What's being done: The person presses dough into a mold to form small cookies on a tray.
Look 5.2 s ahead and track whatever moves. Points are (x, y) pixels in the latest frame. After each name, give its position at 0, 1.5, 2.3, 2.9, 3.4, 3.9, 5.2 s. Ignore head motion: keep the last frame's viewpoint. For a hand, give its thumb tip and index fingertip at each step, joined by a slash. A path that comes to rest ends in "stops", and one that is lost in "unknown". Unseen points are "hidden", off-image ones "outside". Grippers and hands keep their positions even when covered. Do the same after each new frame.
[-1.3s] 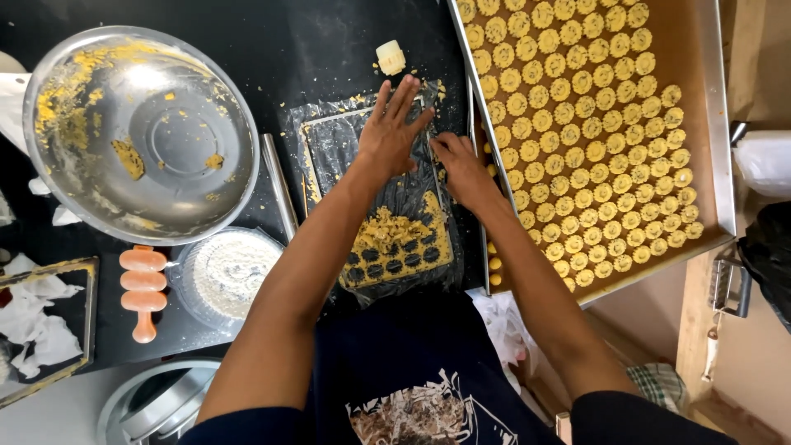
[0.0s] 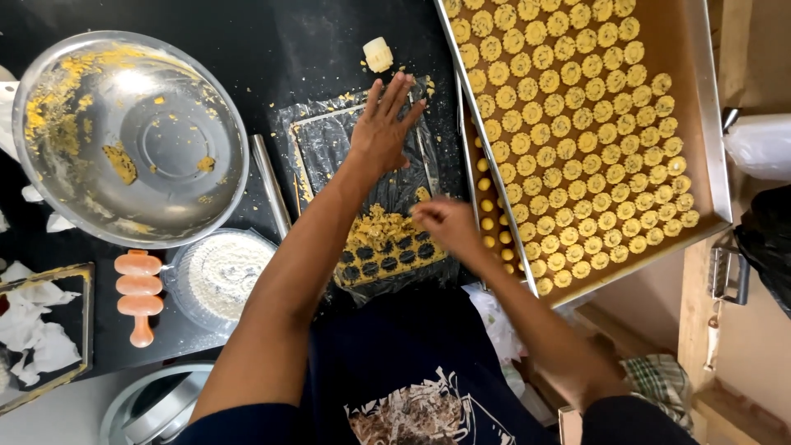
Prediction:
left hand: (406, 169)/(424, 102) (398, 184)/(405, 169) (301, 116)/(300, 106) (328, 116)/(354, 92) (307, 107)/(326, 94) (298, 112)/(299, 108) (308, 101)/(306, 97)
right hand: (418, 215)/(415, 212) (419, 232)/(418, 227) (423, 99)/(416, 90) (391, 122)/(369, 105) (377, 150)/(356, 130) (319, 179)/(310, 154) (377, 205)/(378, 202)

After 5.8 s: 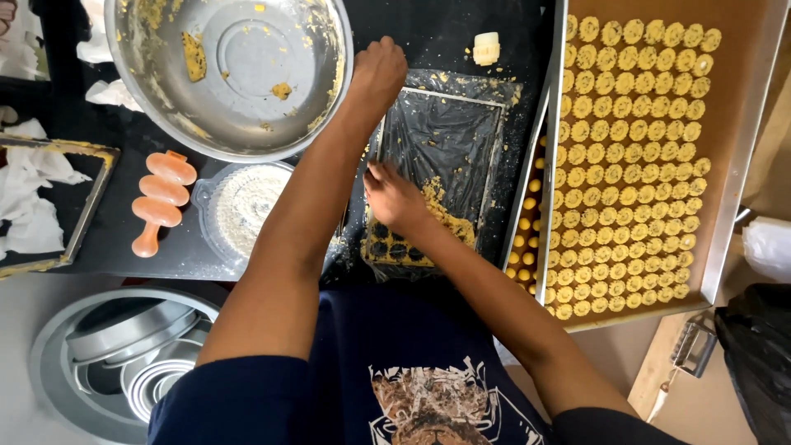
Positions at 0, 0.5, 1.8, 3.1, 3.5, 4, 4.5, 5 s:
left hand: (391, 69)/(389, 60) (390, 72)/(388, 61) (349, 193)/(350, 184) (347, 187)/(351, 183) (346, 188)/(348, 186) (347, 185)/(353, 185) (336, 185)/(354, 173) (344, 207)/(348, 189)
right hand: (367, 193)/(368, 177) (378, 209)/(375, 203) (352, 228)/(355, 202) (350, 261)/(341, 243) (352, 261)/(341, 253) (413, 230)/(411, 225) (369, 247)/(371, 240) (349, 258)/(353, 254)

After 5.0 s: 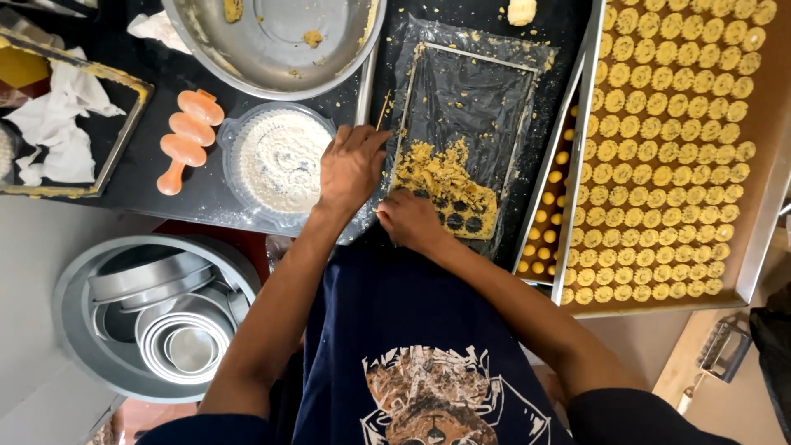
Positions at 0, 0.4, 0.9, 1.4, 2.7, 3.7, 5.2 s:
left hand: (383, 155)/(388, 136) (400, 178)/(404, 148) (400, 232)/(401, 163) (400, 226)/(392, 164) (411, 138)/(425, 96) (449, 123)/(463, 100) (415, 201)/(424, 180)
right hand: (380, 215)/(385, 212) (461, 186)/(461, 175) (450, 217)/(443, 185) (417, 189)/(415, 151) (400, 187)/(401, 162) (444, 184)/(444, 164) (456, 223)/(447, 207)

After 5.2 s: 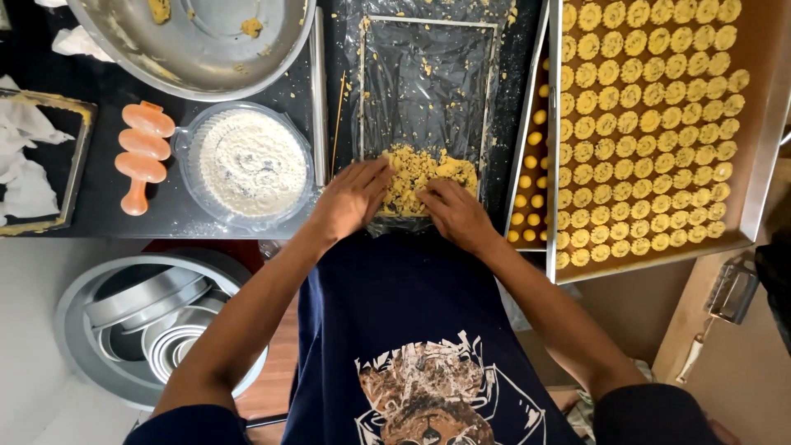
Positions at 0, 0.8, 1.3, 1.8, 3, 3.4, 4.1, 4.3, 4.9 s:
crumbly yellow dough pile: (418, 179) (415, 182) (416, 181) (415, 178) (415, 182) (425, 185) (415, 187) (405, 192) (405, 192)
small yellow dough lump: (251, 27) (251, 27) (251, 27) (251, 27) (251, 27) (251, 27) (251, 27) (251, 27) outside
left hand: (385, 191)/(391, 169) (383, 217)/(383, 208) (392, 209)/(396, 198) (440, 210)/(458, 202) (450, 210)/(457, 176) (432, 209)/(441, 165) (387, 195)/(397, 182) (350, 187)/(355, 172) (151, 88)/(94, 65)
right hand: (431, 208)/(419, 193) (441, 209)/(440, 198) (457, 201)/(449, 183) (466, 211)/(470, 201) (468, 178)/(475, 161) (455, 200)/(459, 193) (408, 136)/(407, 120) (285, 65)/(272, 47) outside

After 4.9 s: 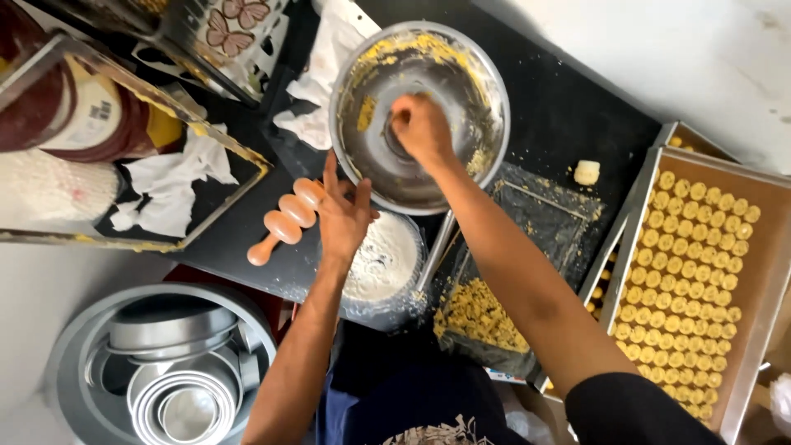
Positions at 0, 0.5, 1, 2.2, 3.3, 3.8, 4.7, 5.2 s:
oblong yellow dough lump: (366, 114) (366, 114) (366, 114) (462, 169) hidden hidden hidden hidden
left hand: (367, 182)/(328, 150) (361, 176)/(332, 146) (363, 176)/(336, 147) (370, 169)/(352, 149) (372, 177)/(362, 170) (372, 176)/(364, 178) (370, 170)/(364, 173) (426, 261)/(423, 260)
right hand: (398, 116)/(394, 110) (380, 158)/(360, 145) (414, 124)/(412, 104) (463, 149)/(444, 160) (507, 253)/(509, 246) (417, 169)/(392, 153) (444, 203)/(433, 200) (492, 297)/(490, 291)

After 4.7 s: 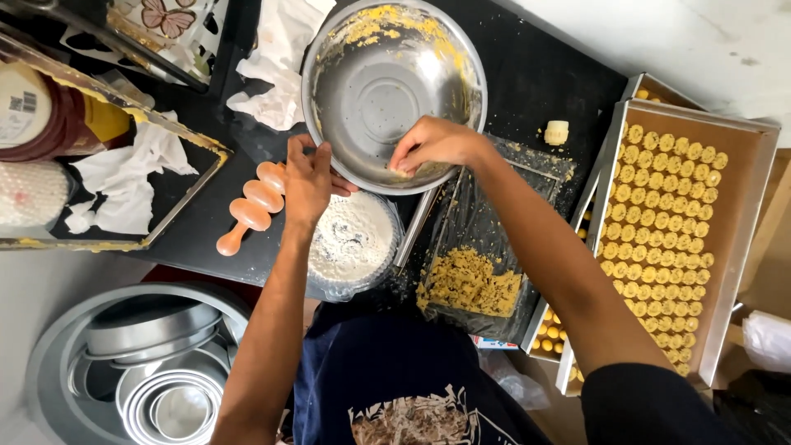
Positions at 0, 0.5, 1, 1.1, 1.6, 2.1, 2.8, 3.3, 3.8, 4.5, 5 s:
crumbly yellow dough pile: (467, 282) (467, 282) (467, 282) (467, 282) (457, 271) (462, 270) (463, 268) (467, 267) (465, 265) stops
left hand: (325, 143)/(320, 147) (393, 232)/(390, 232) (471, 252)/(480, 252) (475, 248)/(496, 256) (426, 297)/(425, 279) (437, 307)/(430, 278) (424, 291)/(422, 278) (453, 294)/(453, 279) (430, 289)/(431, 279) (438, 278)/(431, 276) (446, 283)/(428, 280)
right hand: (407, 172)/(396, 170) (466, 263)/(463, 258) (497, 279)/(496, 269) (500, 283)/(501, 265) (491, 296)/(488, 277) (446, 300)/(446, 289) (465, 303)/(459, 292) (477, 308)/(469, 293) (451, 311)/(450, 279) (457, 313)/(452, 282) (460, 316)/(456, 287)

